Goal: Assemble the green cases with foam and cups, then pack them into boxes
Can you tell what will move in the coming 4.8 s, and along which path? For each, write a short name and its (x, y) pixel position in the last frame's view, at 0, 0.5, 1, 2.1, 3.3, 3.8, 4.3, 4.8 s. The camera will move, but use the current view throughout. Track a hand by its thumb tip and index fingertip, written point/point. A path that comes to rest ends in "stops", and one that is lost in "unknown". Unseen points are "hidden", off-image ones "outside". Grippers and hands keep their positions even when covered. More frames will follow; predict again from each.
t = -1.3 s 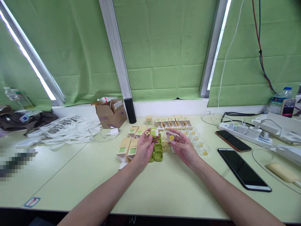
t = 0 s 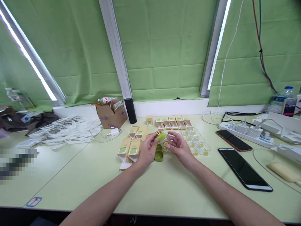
green case lid with loop and foam: (161, 137) (163, 137) (163, 138) (166, 136) (166, 140) (172, 135) (174, 136) (162, 140)
clear cup with yellow print: (166, 143) (165, 143) (166, 144) (166, 142) (168, 142) (173, 140) (177, 141) (168, 142)
left hand: (160, 138)/(160, 132) (161, 139)/(161, 134) (161, 139)/(162, 135) (164, 143)/(162, 134) (163, 145)/(163, 138) (160, 144)/(161, 138) (160, 143)/(161, 140) (166, 144)/(162, 136)
right hand: (166, 145)/(168, 133) (165, 145)/(168, 134) (165, 145)/(167, 134) (166, 144)/(168, 132) (164, 146)/(165, 134) (178, 134)/(173, 132) (179, 134)/(174, 131) (164, 146)/(170, 132)

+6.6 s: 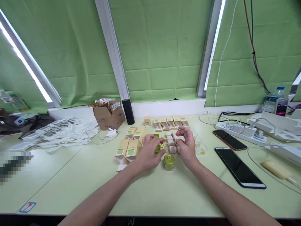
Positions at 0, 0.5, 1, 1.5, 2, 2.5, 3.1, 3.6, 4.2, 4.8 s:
small tan box with green label: (158, 124) (158, 124) (158, 122) (156, 121) (172, 123) (171, 127) (162, 143) (160, 144) (161, 135) (159, 135)
left hand: (165, 150)/(166, 143) (155, 130)/(156, 126) (160, 130)/(158, 126) (153, 126)/(153, 123) (160, 142)/(167, 128) (163, 139)/(160, 126) (151, 142)/(156, 141) (151, 143)/(156, 144) (160, 145)/(155, 132) (157, 140)/(152, 132)
right hand: (178, 141)/(179, 130) (177, 137)/(176, 133) (176, 135)/(177, 137) (174, 134)/(174, 134) (172, 130)/(174, 126) (170, 136)/(172, 126) (170, 148)/(165, 139) (170, 146)/(165, 142) (166, 144)/(167, 133) (165, 143)/(167, 132)

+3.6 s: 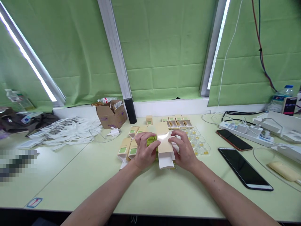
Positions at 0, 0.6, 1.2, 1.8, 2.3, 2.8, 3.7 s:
small tan box with green label: (165, 143) (165, 134) stops
left hand: (154, 142)/(159, 143) (163, 144)/(158, 131) (160, 139)/(155, 131) (163, 146)/(164, 136) (162, 142)/(162, 134) stops
right hand: (173, 145)/(168, 141) (170, 143)/(170, 132) (168, 142)/(170, 131) (171, 138)/(168, 132) (171, 141)/(168, 131) (168, 143)/(167, 131) (169, 140)/(167, 132)

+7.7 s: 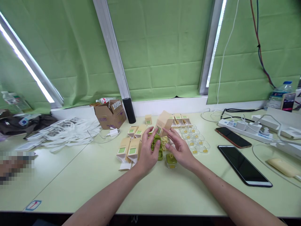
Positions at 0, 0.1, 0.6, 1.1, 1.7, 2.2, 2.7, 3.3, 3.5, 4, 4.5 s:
green case lid with loop and foam: (171, 159) (171, 159) (171, 159) (171, 158) (179, 146) (182, 137) (181, 136) (180, 136) (177, 137) (176, 140) (173, 145)
clear cup with yellow print: (171, 165) (171, 165) (171, 165) (171, 165) (179, 153) (181, 145) (180, 143) (178, 143) (175, 144) (174, 147) (173, 152)
small tan box with green label: (164, 123) (162, 123) (150, 128) (153, 128) (163, 140) (174, 157) (173, 158) (172, 157) (172, 158) stops
left hand: (159, 140)/(159, 129) (158, 140)/(158, 128) (153, 134)/(146, 128) (152, 134)/(149, 127) (160, 144)/(160, 134) (169, 161)/(170, 143) (166, 154)/(166, 153) (168, 149)/(169, 141) (166, 149)/(168, 138) (163, 152)/(168, 137) (162, 154)/(168, 136)

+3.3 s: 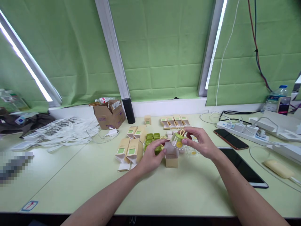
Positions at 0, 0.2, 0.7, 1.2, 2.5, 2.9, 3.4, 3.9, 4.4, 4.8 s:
green case lid with loop and foam: (179, 137) (176, 138) (175, 141) (173, 146) (170, 155) (170, 155) (172, 155) (172, 155) (172, 155) hidden
clear cup with yellow print: (177, 144) (174, 144) (174, 148) (172, 152) hidden hidden hidden hidden hidden hidden
left hand: (167, 149)/(168, 141) (166, 150)/(167, 139) (162, 153)/(168, 138) (161, 154)/(167, 137) (162, 154)/(167, 137) (162, 154)/(168, 137) (162, 153)/(167, 137) (167, 152)/(167, 138) stops
right hand: (179, 139)/(180, 139) (176, 142)/(177, 141) (175, 144)/(177, 145) (174, 151)/(169, 145) (175, 150)/(174, 154) (175, 152)/(174, 157) (182, 143)/(177, 139) (179, 148)/(177, 139) (176, 148)/(174, 139) (176, 150)/(172, 142)

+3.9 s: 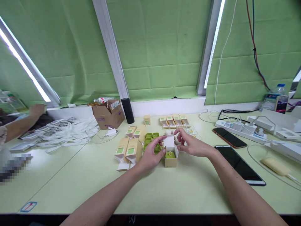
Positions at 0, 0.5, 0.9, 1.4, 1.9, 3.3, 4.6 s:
left hand: (166, 151)/(166, 138) (167, 152)/(164, 141) (167, 152)/(164, 141) (166, 151)/(164, 144) (162, 152)/(166, 151) (162, 159)/(164, 160) (159, 154)/(164, 154)
right hand: (178, 147)/(175, 138) (175, 147)/(173, 138) (174, 149)/(171, 141) (177, 150)/(173, 144) (178, 153)/(176, 151) (181, 155)/(178, 160) (181, 157)/(177, 147)

